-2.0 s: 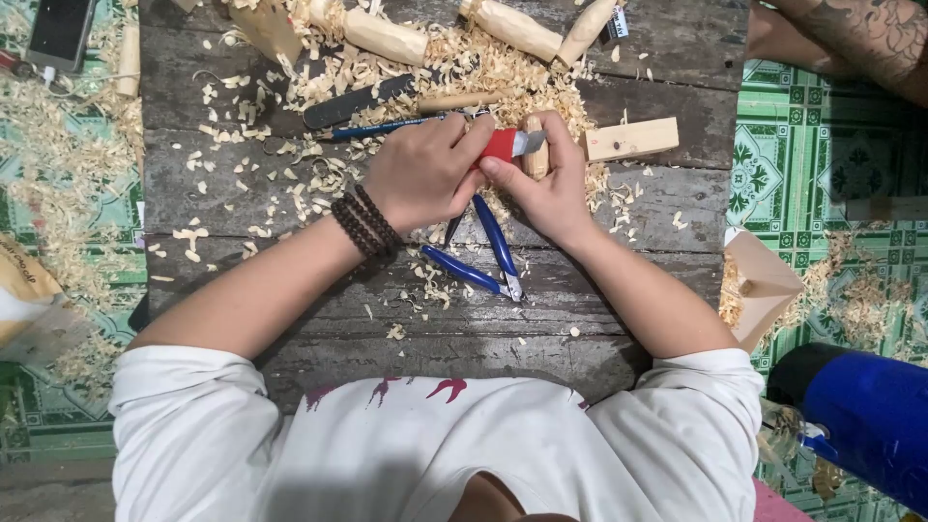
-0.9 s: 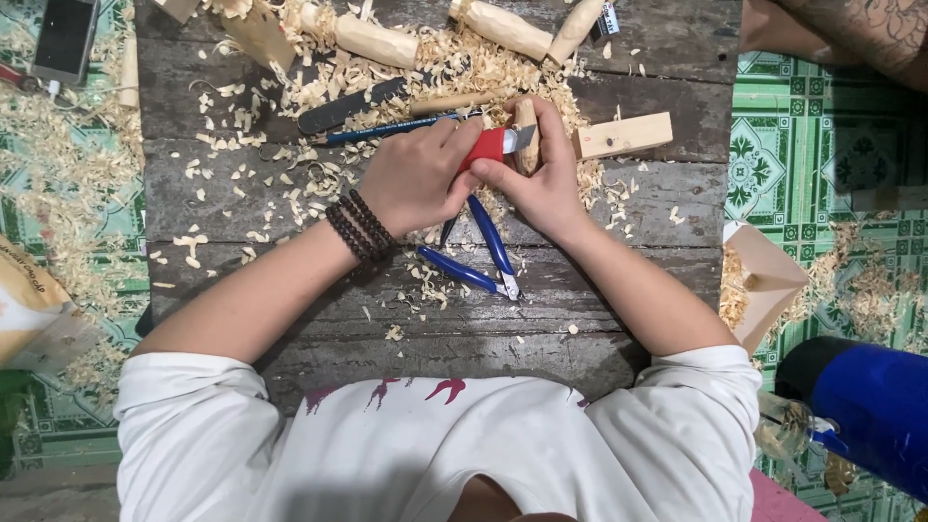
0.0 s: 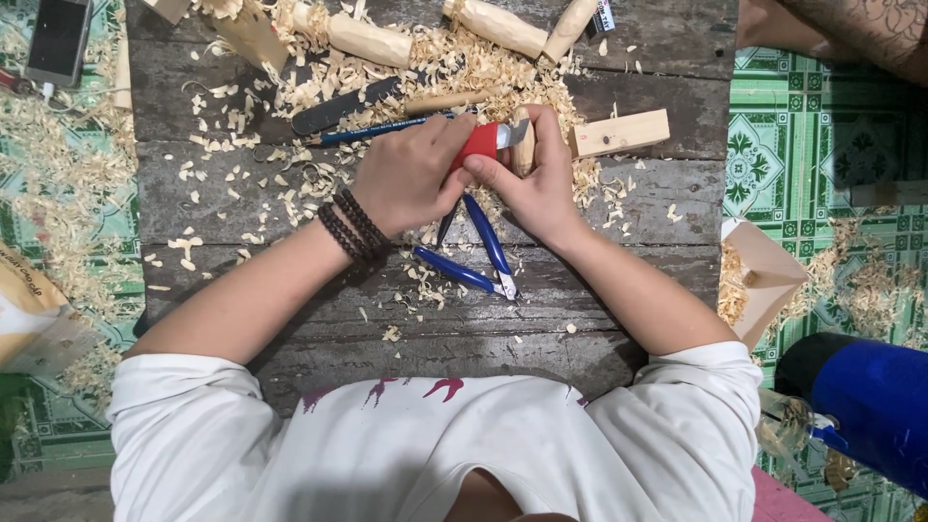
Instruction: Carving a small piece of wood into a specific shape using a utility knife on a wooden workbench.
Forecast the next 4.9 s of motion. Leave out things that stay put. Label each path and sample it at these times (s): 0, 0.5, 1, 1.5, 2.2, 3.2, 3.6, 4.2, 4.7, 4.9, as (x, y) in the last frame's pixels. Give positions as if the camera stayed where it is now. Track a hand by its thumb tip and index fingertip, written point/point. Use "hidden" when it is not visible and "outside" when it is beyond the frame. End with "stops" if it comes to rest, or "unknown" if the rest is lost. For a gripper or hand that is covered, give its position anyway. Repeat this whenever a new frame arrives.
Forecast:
left hand: (472, 166)/(473, 133) (468, 166)/(472, 126) (473, 176)/(481, 136) (477, 168)/(485, 128) (479, 167)/(481, 128) (475, 165)/(473, 131) (474, 174)/(480, 137) (471, 173)/(479, 140) (472, 151)/(466, 106) (477, 151)/(465, 110)
right hand: (462, 159)/(502, 124) (462, 160)/(502, 128) (466, 162)/(507, 102) (463, 167)/(503, 129) (459, 165)/(502, 128) (464, 160)/(500, 137) (461, 169)/(499, 136) (467, 166)/(513, 120) (477, 154)/(497, 131) (478, 154)/(497, 124)

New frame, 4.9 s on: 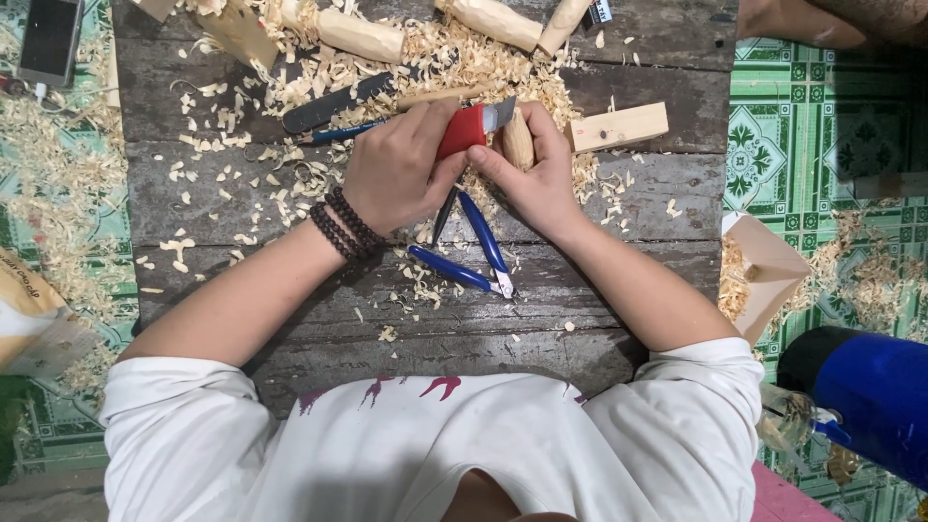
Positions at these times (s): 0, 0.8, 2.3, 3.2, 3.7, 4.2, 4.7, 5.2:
red utility knife: (467, 126) (479, 137) (478, 144) (478, 125) (481, 135) (478, 134) (481, 146) (479, 146)
left hand: (471, 148)/(458, 106) (467, 163)/(464, 127) (473, 170)/(470, 138) (471, 154)/(470, 115) (471, 155)/(468, 125) (465, 160)/(469, 124) (467, 164)/(471, 131) (463, 169)/(474, 128)

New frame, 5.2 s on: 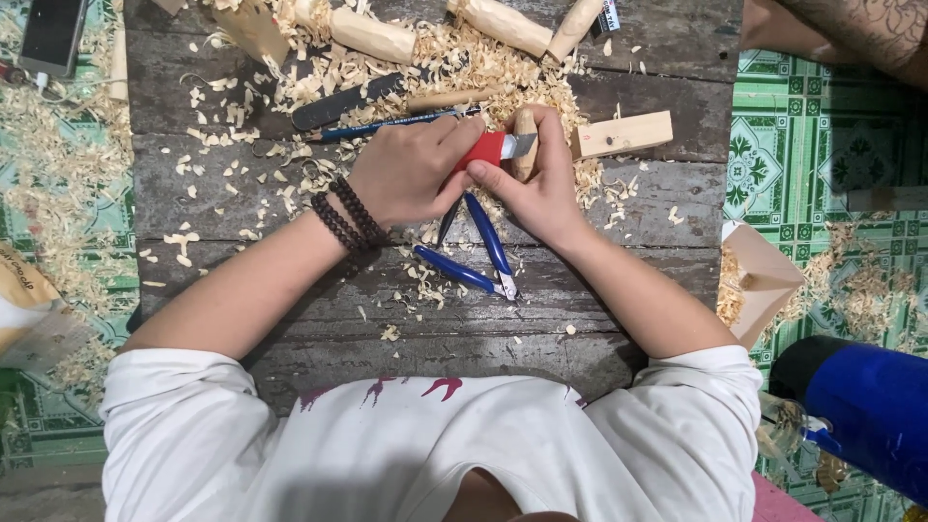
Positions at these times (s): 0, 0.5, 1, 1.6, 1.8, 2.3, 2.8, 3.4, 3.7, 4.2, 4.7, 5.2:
right hand: (465, 162)/(509, 124) (471, 149)/(504, 134) (468, 153)/(506, 120) (460, 160)/(503, 114) (459, 165)/(507, 112) (463, 163)/(511, 110) (460, 158)/(507, 113) (463, 159)/(507, 115) (470, 169)/(512, 98) (459, 164)/(504, 106) (459, 161)/(494, 126) (464, 160)/(497, 123)

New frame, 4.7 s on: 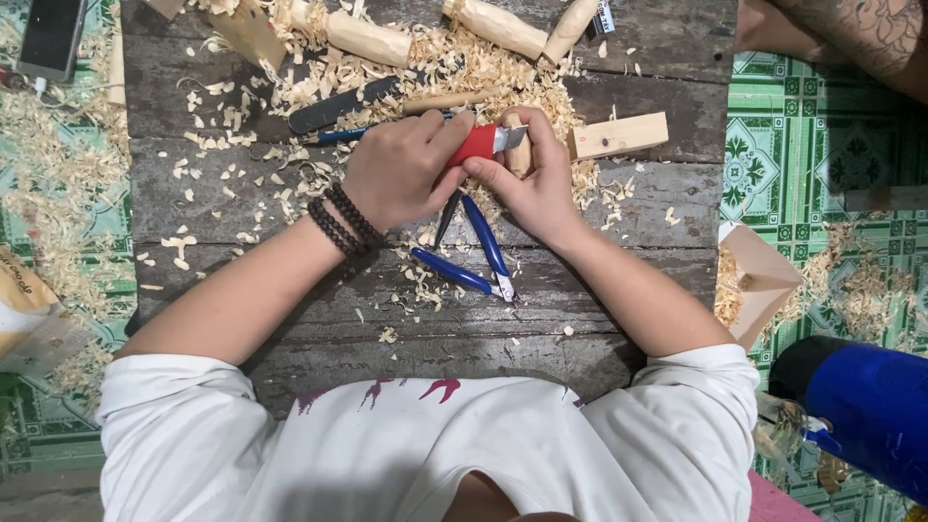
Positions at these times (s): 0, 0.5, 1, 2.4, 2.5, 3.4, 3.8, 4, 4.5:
right hand: (456, 163)/(491, 128) (461, 162)/(493, 126) (457, 167)/(494, 108) (458, 167)/(488, 122) (455, 167)/(486, 124) (461, 170)/(513, 102) (457, 165)/(498, 125) (461, 162)/(504, 110) (464, 161)/(502, 123)

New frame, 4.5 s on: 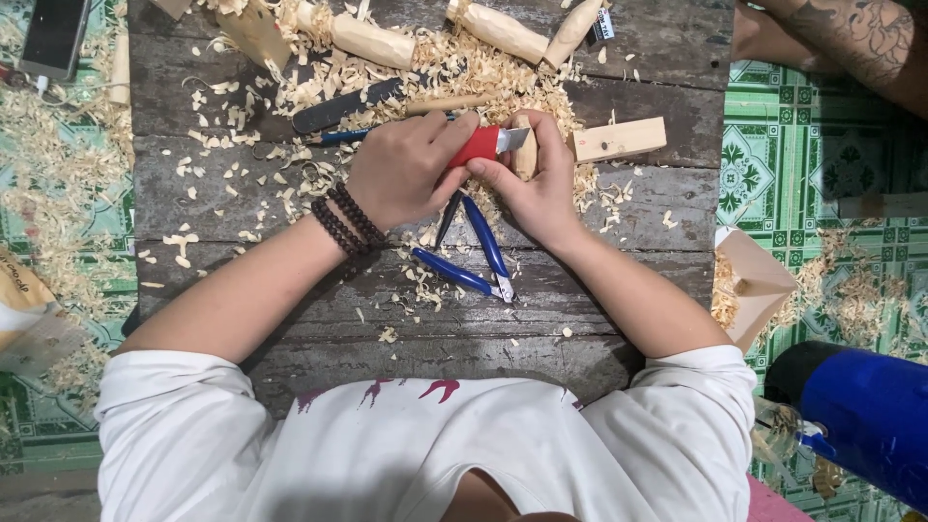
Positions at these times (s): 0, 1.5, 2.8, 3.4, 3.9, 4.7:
right hand: (467, 163)/(505, 126) (470, 167)/(508, 108) (463, 167)/(509, 107) (463, 168)/(505, 111) (464, 168)/(498, 123) (469, 164)/(501, 127)

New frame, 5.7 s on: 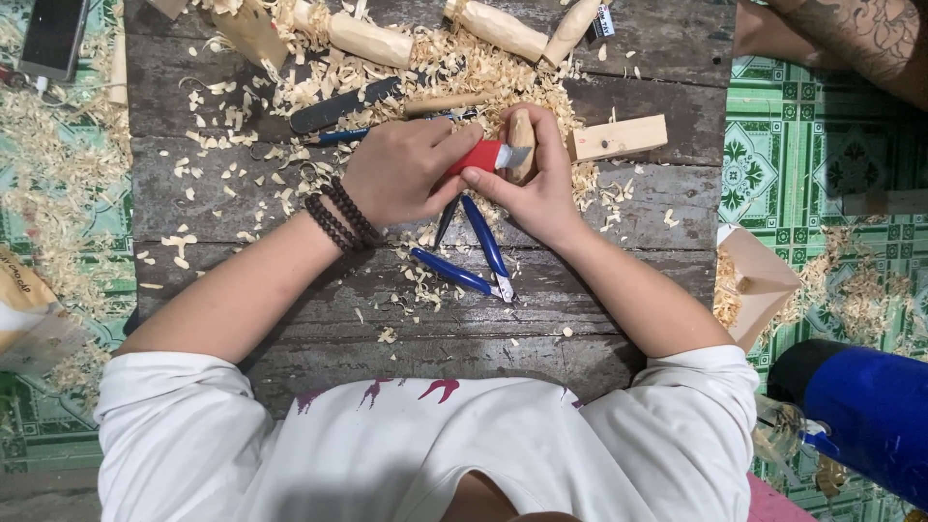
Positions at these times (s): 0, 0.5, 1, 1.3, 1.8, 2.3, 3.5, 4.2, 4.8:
right hand: (462, 168)/(506, 111) (462, 172)/(509, 109) (462, 169)/(497, 124) (462, 171)/(494, 110) (462, 167)/(497, 114) (455, 166)/(486, 140) (461, 168)/(501, 121) (462, 168)/(494, 128) (462, 169)/(501, 113)

